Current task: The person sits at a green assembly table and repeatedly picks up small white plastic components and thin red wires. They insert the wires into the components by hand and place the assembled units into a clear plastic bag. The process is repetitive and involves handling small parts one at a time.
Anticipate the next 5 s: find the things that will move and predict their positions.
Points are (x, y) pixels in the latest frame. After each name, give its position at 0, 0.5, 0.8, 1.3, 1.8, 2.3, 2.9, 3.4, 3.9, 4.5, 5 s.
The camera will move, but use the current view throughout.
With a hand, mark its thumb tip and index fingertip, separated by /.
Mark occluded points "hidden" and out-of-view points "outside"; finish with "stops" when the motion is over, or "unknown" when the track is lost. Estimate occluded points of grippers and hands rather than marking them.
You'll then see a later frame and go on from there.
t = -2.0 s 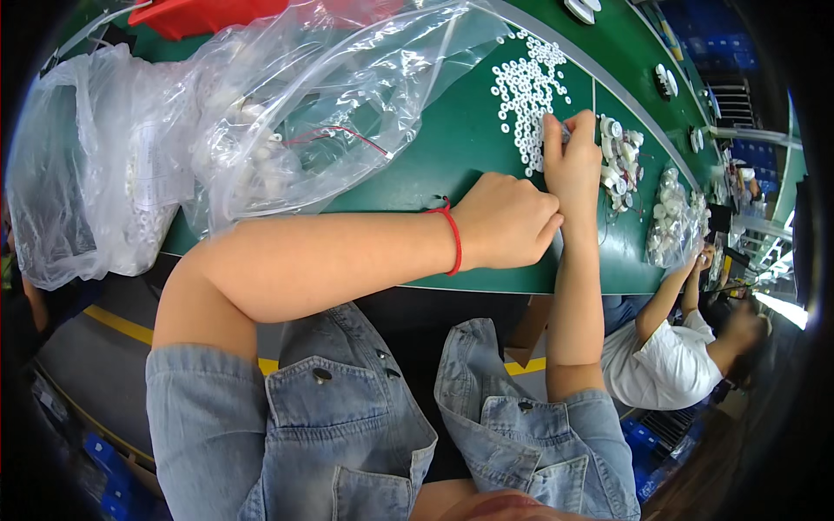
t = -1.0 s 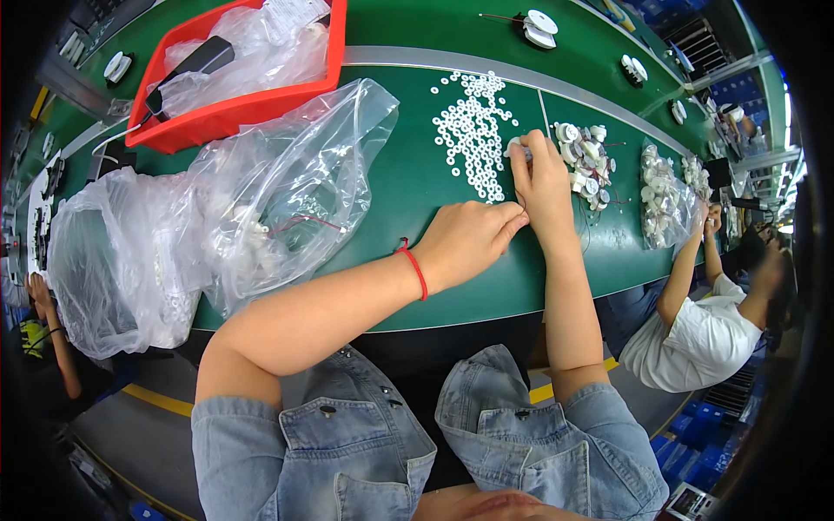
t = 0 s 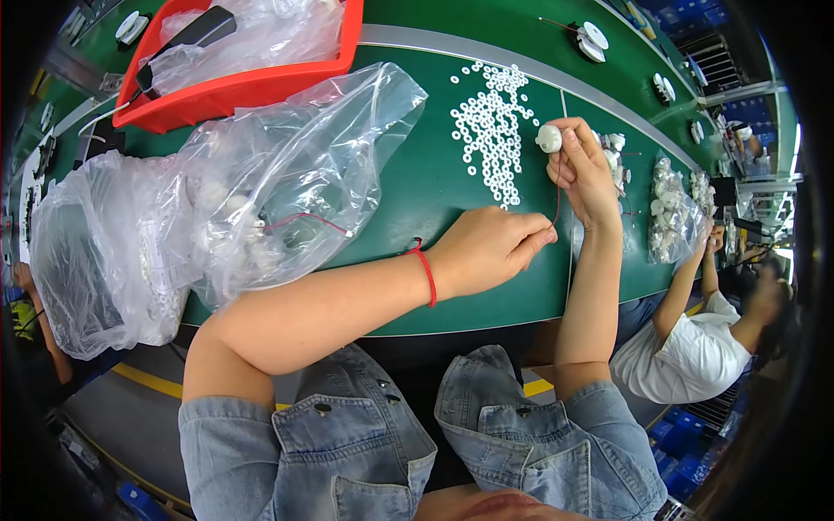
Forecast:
small white motor with red wire: (549, 138) (525, 131) (518, 130) (515, 132) (507, 131) (596, 152) hidden hidden hidden hidden hidden
clear plastic bag of motors: (297, 185) (297, 185) (297, 185) (297, 185) (297, 185) (297, 185) (297, 185) (297, 185) (271, 178) (278, 188) (277, 181)
left hand: (547, 236)/(544, 242) (546, 219)/(542, 229) (549, 217)/(535, 230) (550, 220)/(543, 224) (548, 213)/(544, 221) (535, 216)/(533, 229) (540, 233)/(530, 236) (538, 220)/(531, 221) (529, 246)/(526, 237) (513, 244)/(512, 235) (500, 244)/(510, 228)
right hand: (568, 128)/(551, 130) (532, 128)/(529, 122) (527, 124)/(525, 121) (520, 130)/(526, 123) (508, 131)/(518, 117) (621, 151)/(602, 151) (636, 136)/(642, 131) (291, 202)/(283, 190) (271, 211)/(225, 188) (237, 228)/(215, 210) (233, 218)/(214, 200)

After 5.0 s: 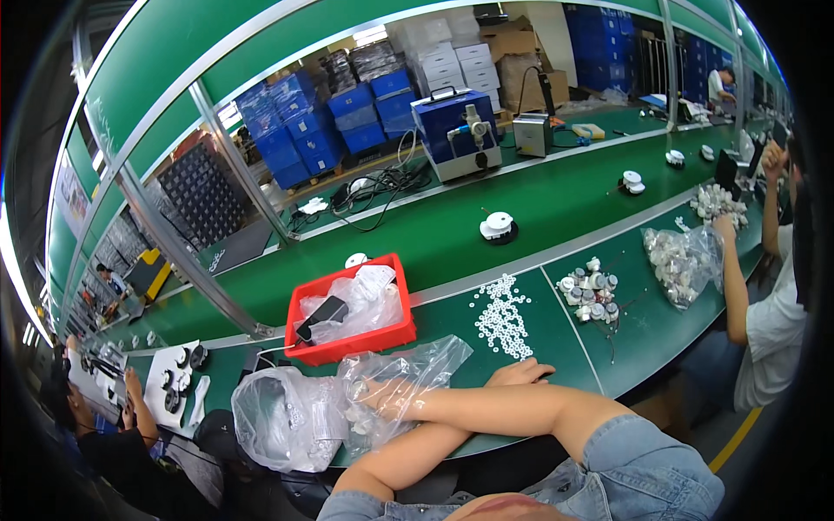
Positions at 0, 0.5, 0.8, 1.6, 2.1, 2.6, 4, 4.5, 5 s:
small white motor with red wire: hidden hidden hidden (517, 331) (546, 287) (540, 275) (543, 263) (538, 289) (528, 287)
small white motor with red wire: hidden hidden (440, 391) (521, 346) (519, 371) (510, 368) (516, 375) (527, 391) (530, 391)
clear plastic bag of motors: (394, 388) (395, 385) (397, 379) (406, 374) stops
left hand: (545, 383)/(550, 370) (544, 386)/(550, 374) (549, 389)/(555, 381) (492, 333)/(531, 338) (527, 370)/(539, 366) (520, 370)/(530, 364) (532, 371)/(542, 364) (545, 397)/(558, 387) (547, 396)/(561, 386)
right hand: (369, 408)/(356, 399) (385, 406)/(380, 390) (435, 401)/(422, 394) (509, 364)/(503, 342) (533, 294)/(529, 293) (542, 278)/(534, 271) (552, 247)/(535, 265) (535, 281)/(540, 284) (524, 283)/(535, 283)

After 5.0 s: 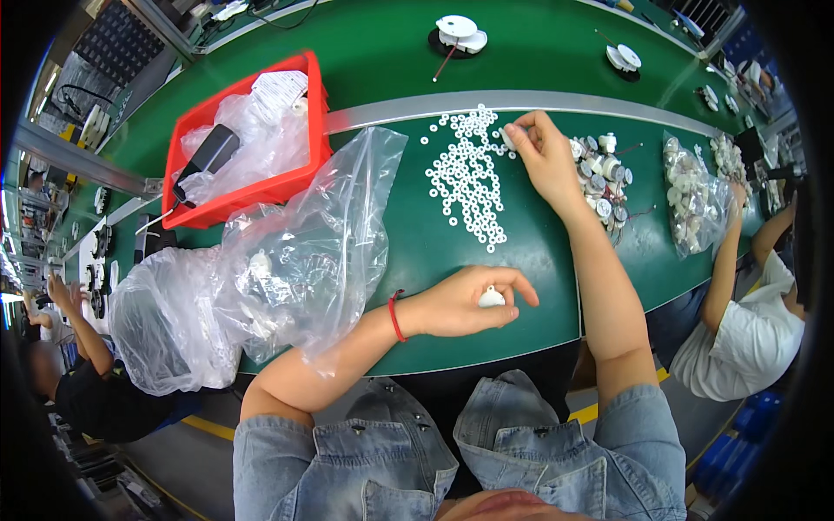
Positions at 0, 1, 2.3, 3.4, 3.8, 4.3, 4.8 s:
small white motor with red wire: (511, 137) (532, 147) (524, 141) (523, 140) (516, 135) (509, 137) (626, 142)
small white motor with red wire: (491, 298) (493, 298) (509, 301) (513, 298) (513, 296) (503, 291) (504, 278)
left hand: (514, 316)/(533, 303) (515, 316)/(531, 304) (523, 317)/(536, 306) (526, 316)/(538, 305) (526, 313)/(536, 305) (523, 311)/(537, 300) (506, 299)/(533, 252)
right hand: (507, 130)/(520, 133) (523, 145)/(536, 142) (520, 127)/(529, 129) (513, 131)/(530, 131) (506, 132)/(517, 121) (503, 135)/(514, 122) (612, 131)/(630, 141)

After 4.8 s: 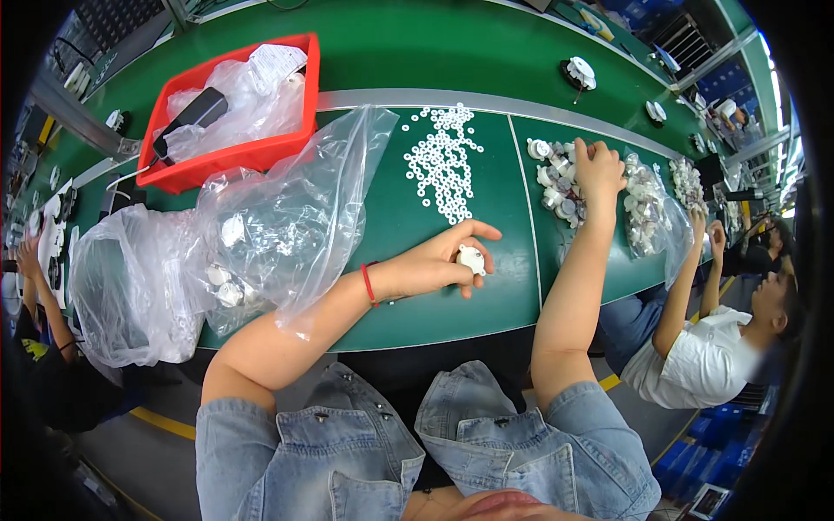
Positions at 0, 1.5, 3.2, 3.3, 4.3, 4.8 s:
small white motor with red wire: (470, 260) (501, 140) (494, 140) (494, 140) (495, 143) (483, 141)
left hand: (473, 279)/(499, 239) (476, 229)/(492, 220) (483, 264)/(489, 257) stops
right hand: (577, 140)/(592, 152) (508, 137)/(493, 129) (493, 131)/(495, 135) (492, 131)/(495, 134) (489, 136)/(496, 134) (475, 143)/(487, 132)

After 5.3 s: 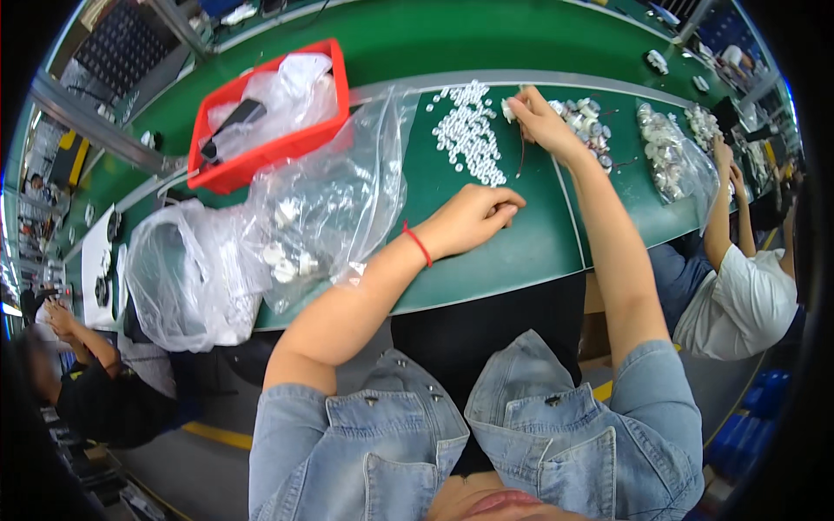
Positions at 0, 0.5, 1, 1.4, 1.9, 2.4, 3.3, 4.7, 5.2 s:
small white motor with red wire: (511, 109) (616, 118) (609, 141) (621, 144) stops
small white motor with red wire: hidden hidden hidden hidden hidden hidden (500, 189) (511, 221) (504, 200)
clear plastic bag of motors: (328, 208) (328, 208) (328, 208) (328, 208) (325, 207) (327, 206) (572, 222) stops
left hand: (511, 210)/(520, 206) (503, 217)/(511, 210) (507, 215)/(514, 207) (520, 214)/(527, 203) (497, 218)/(496, 197) (497, 221)/(494, 206) (511, 203)/(518, 201) (495, 200)/(496, 202) (494, 204)/(489, 198)
right hand: (512, 103)/(515, 109) (629, 114)/(619, 121) (620, 127)/(615, 132) (533, 122)/(535, 109) (308, 217)/(289, 206) (280, 227)/(265, 174) (494, 215)/(486, 206) (498, 201)/(496, 206) (500, 186)/(499, 188)

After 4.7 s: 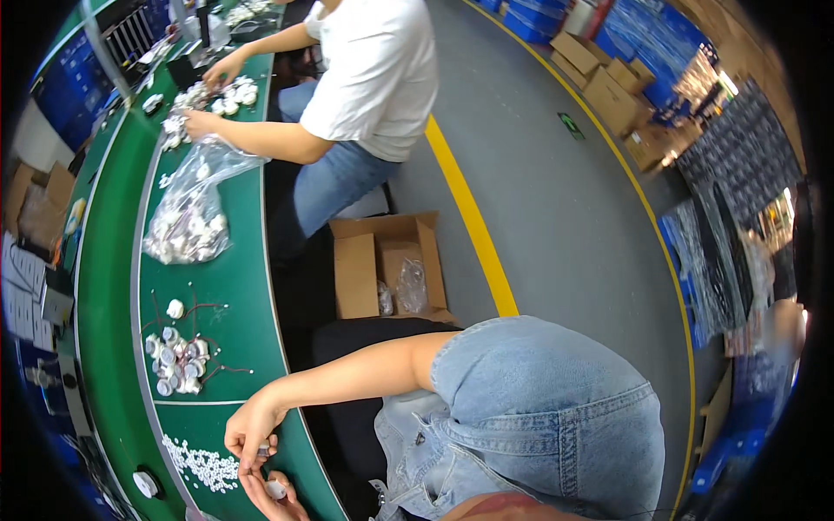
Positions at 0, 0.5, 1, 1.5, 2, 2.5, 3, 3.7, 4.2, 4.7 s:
small white motor with red wire: (263, 449) (247, 452) hidden hidden hidden (233, 471) (232, 473) (226, 438) (175, 438) (182, 419)
small white motor with red wire: (275, 488) (275, 489) (268, 485) (260, 475) (273, 481) (264, 489) (263, 489) (274, 473) (273, 468) (279, 467)
left hand: (249, 472)/(252, 457) (253, 466)/(250, 458) (241, 467)/(244, 457) (251, 463)/(248, 453) (265, 465)/(252, 454) (252, 468)/(239, 461) (231, 482)/(242, 470) (243, 466)/(249, 445) (263, 456)/(265, 443) (269, 456)/(270, 443)
right hand: (248, 471)/(254, 461) (236, 464)/(239, 454) (227, 463)/(236, 453) (231, 461)/(238, 452) (230, 465)/(242, 456) (237, 488)/(233, 466) (250, 484)/(228, 465) (233, 446)/(210, 435) (170, 439)/(177, 439) (182, 426)/(178, 416)

